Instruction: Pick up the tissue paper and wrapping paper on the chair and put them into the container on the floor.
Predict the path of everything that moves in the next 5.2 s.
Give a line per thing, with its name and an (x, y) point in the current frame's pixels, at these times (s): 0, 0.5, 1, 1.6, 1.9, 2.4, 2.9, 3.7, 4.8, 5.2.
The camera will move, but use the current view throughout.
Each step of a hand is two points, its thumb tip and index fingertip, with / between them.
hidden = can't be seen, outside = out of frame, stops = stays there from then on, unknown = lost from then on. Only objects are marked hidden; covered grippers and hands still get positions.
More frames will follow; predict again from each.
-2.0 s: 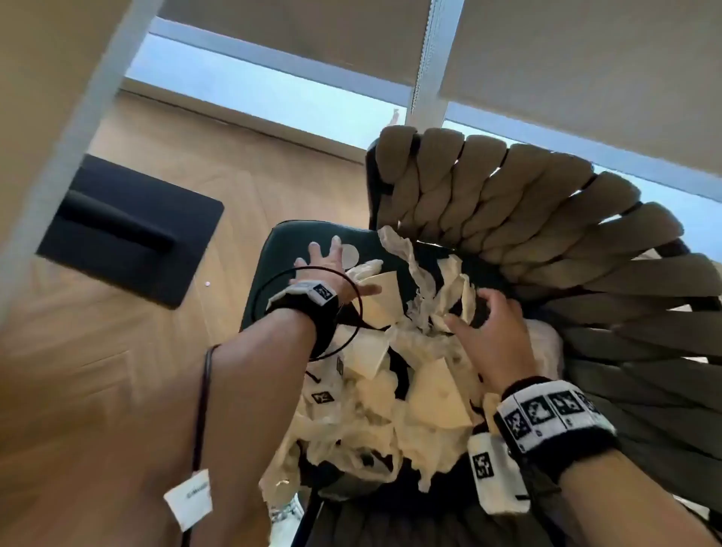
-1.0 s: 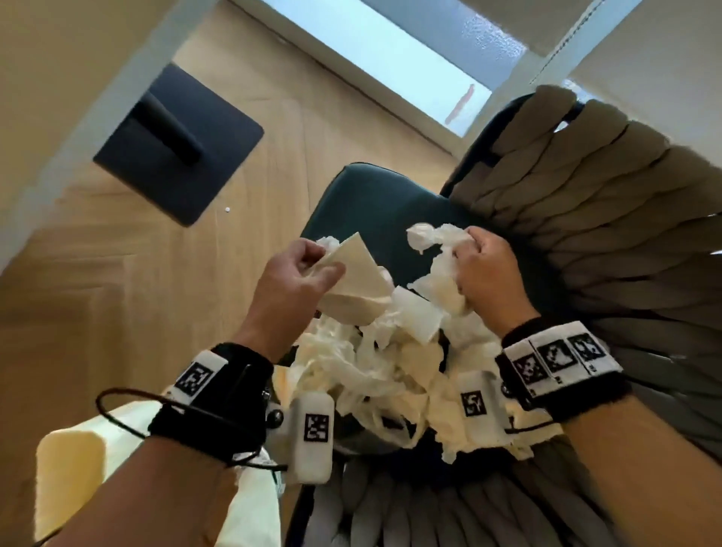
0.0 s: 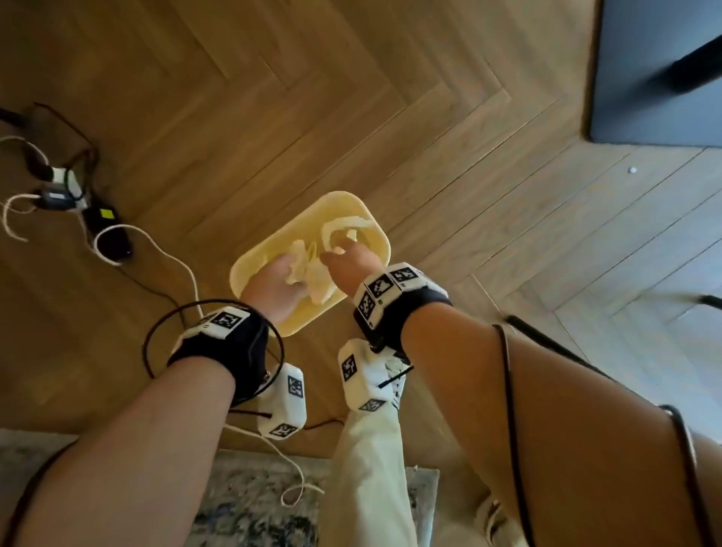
large wad of torn white tissue: outside outside outside outside outside outside outside outside outside (379, 238)
white tissue with lilac paper scrap: outside outside outside outside outside outside outside outside outside (309, 262)
left hand: (307, 282)/(301, 259) (684, 375)/(664, 371) outside outside outside outside outside outside outside (299, 266)/(293, 279)
right hand: (325, 253)/(332, 242) (696, 355)/(649, 349) outside outside outside outside outside outside outside (372, 233)/(381, 235)

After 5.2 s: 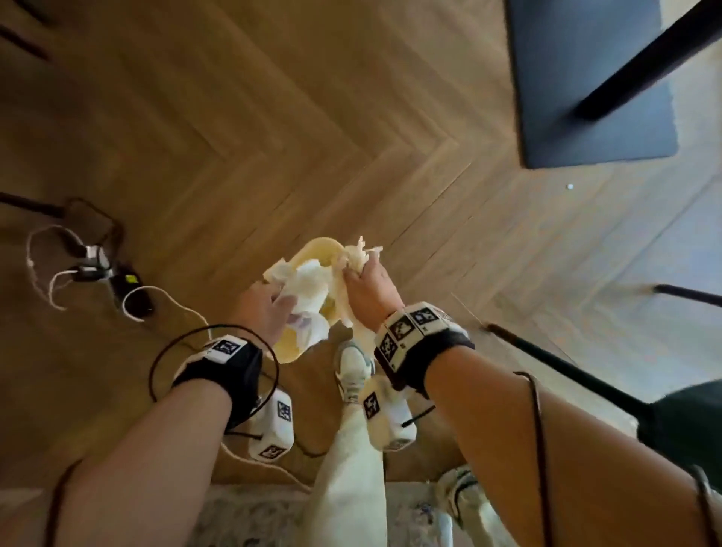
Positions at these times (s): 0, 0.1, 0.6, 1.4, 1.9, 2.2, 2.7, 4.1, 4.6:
large wad of torn white tissue: (353, 271) (332, 259) (336, 267) hidden hidden hidden hidden hidden hidden
white tissue with lilac paper scrap: (302, 295) (285, 292) (307, 277) hidden hidden hidden hidden hidden hidden
left hand: (295, 299)/(292, 311) (286, 299)/(282, 300) (346, 311)/(346, 316) outside outside outside outside outside outside
right hand: (347, 267)/(356, 268) (318, 265)/(332, 260) (393, 301)/(394, 312) outside outside outside outside outside outside

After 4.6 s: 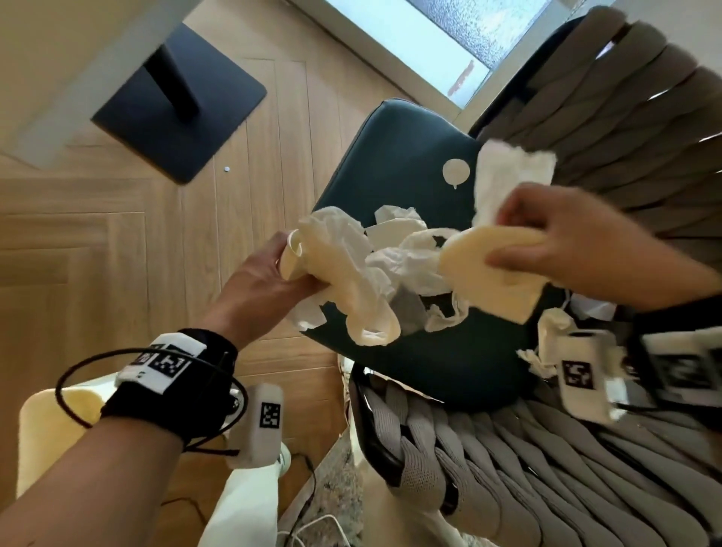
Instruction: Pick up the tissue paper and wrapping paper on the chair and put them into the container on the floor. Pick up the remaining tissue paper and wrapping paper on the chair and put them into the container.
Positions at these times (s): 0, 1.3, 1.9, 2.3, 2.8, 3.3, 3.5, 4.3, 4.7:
bunch of cream tissue and rolled paper: (338, 265) (111, 328) outside (55, 464) (38, 463) (59, 453) (67, 441) (67, 441) hidden
tan wrapping sheet with thin white tissue: (487, 268) (226, 354) (31, 453) (76, 432) (87, 415) (87, 415) (87, 415) (87, 415) hidden
left hand: (331, 273)/(319, 234) (138, 353)/(125, 319) outside (92, 463)/(61, 457) (88, 494)/(84, 505) (64, 472)/(73, 463) (79, 454)/(89, 447) (111, 359)/(122, 359) (440, 234)/(418, 203)
right hand: (484, 261)/(492, 232) (191, 354)/(194, 339) (22, 470)/(18, 468) (69, 434)/(45, 426) (104, 398)/(118, 396) (165, 416)/(170, 405) (128, 414)/(140, 382) (152, 322)/(167, 319) (496, 183)/(491, 186)

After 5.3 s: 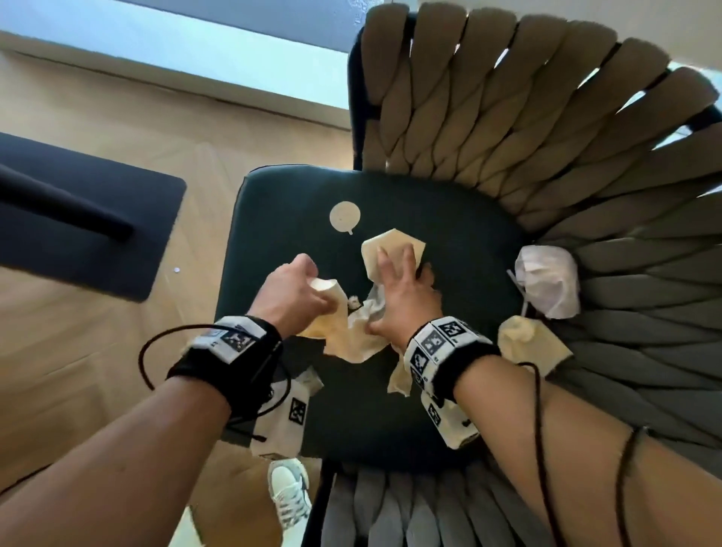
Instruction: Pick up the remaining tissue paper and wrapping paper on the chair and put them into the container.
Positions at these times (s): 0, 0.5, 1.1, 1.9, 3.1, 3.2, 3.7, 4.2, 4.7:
stained tan wrapper with tissue scrap: (327, 314) (346, 245) (320, 322) (315, 402) (291, 398) (292, 400) (101, 517) outside outside
curled tan wrapper with white tissue: (389, 265) (405, 270) (414, 312) (345, 331) (339, 337) (339, 339) (146, 432) outside outside
small round white seal: (344, 217) (355, 212) (319, 285) (326, 377) (290, 366) (296, 366) (114, 463) outside hidden
left hand: (337, 301)/(321, 277) (354, 243)/(359, 196) (325, 315)/(328, 281) (314, 391)/(319, 364) (294, 389)/(284, 368) (299, 389)/(292, 369) (133, 490)/(120, 482) outside outside
right hand: (369, 321)/(380, 252) (421, 270)/(418, 241) (430, 311)/(419, 304) (364, 301)/(363, 305) (368, 303)/(369, 316) (367, 304)/(369, 317) (220, 361)/(231, 377) outside outside

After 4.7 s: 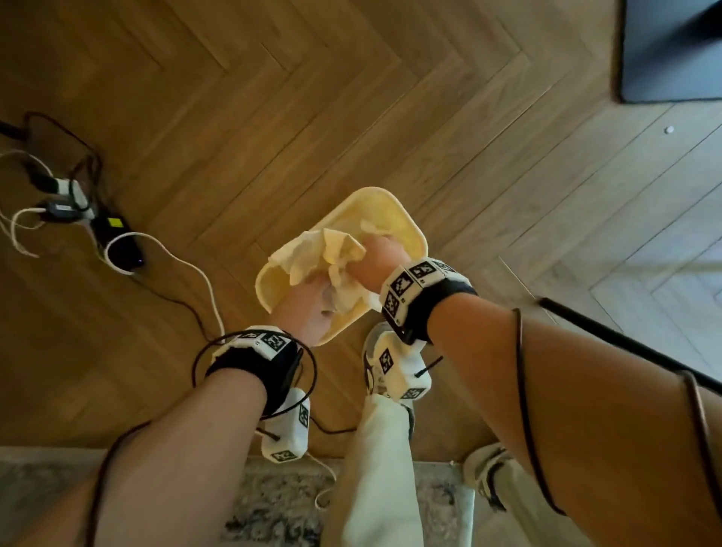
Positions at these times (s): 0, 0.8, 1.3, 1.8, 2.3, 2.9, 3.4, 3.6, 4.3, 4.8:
stained tan wrapper with tissue scrap: (307, 262) (330, 271) (330, 271) hidden hidden hidden hidden hidden hidden hidden
curled tan wrapper with white tissue: (345, 259) (411, 253) (411, 253) hidden hidden hidden hidden hidden hidden hidden
left hand: (332, 309)/(337, 280) (373, 302)/(369, 287) (382, 311)/(376, 301) outside outside outside outside outside outside outside
right hand: (352, 262)/(360, 253) (394, 254)/(372, 236) (427, 265)/(422, 260) outside outside outside outside outside outside outside

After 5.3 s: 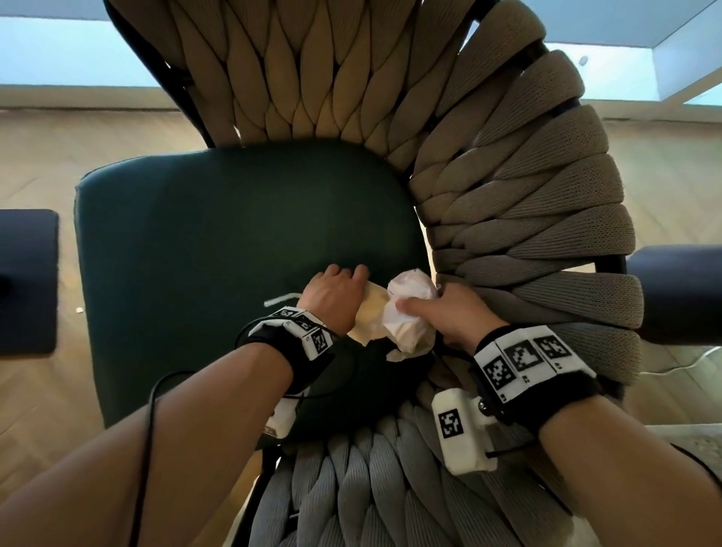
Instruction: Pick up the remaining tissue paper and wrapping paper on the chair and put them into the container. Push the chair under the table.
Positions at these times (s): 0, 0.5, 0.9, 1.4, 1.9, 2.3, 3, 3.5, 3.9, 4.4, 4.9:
crumpled white paper ball: (410, 310) (389, 307) (381, 309) (360, 298) (64, 458) outside outside outside stops
small tan wrapping paper piece: (369, 312) (330, 323) (320, 338) (288, 330) (37, 453) outside outside outside outside hidden hidden
white bent straw: (282, 299) hidden hidden hidden (63, 382) outside outside hidden hidden hidden hidden
left hand: (347, 301)/(360, 273) (309, 313)/(327, 278) (298, 326)/(319, 297) (276, 324)/(278, 293) (52, 454)/(34, 441) outside outside outside outside outside (666, 379)/(648, 386)
right hand: (390, 301)/(419, 301) (381, 296)/(413, 306) (379, 297)/(406, 303) (364, 288)/(382, 289) (73, 441)/(122, 424) outside outside outside outside outside outside

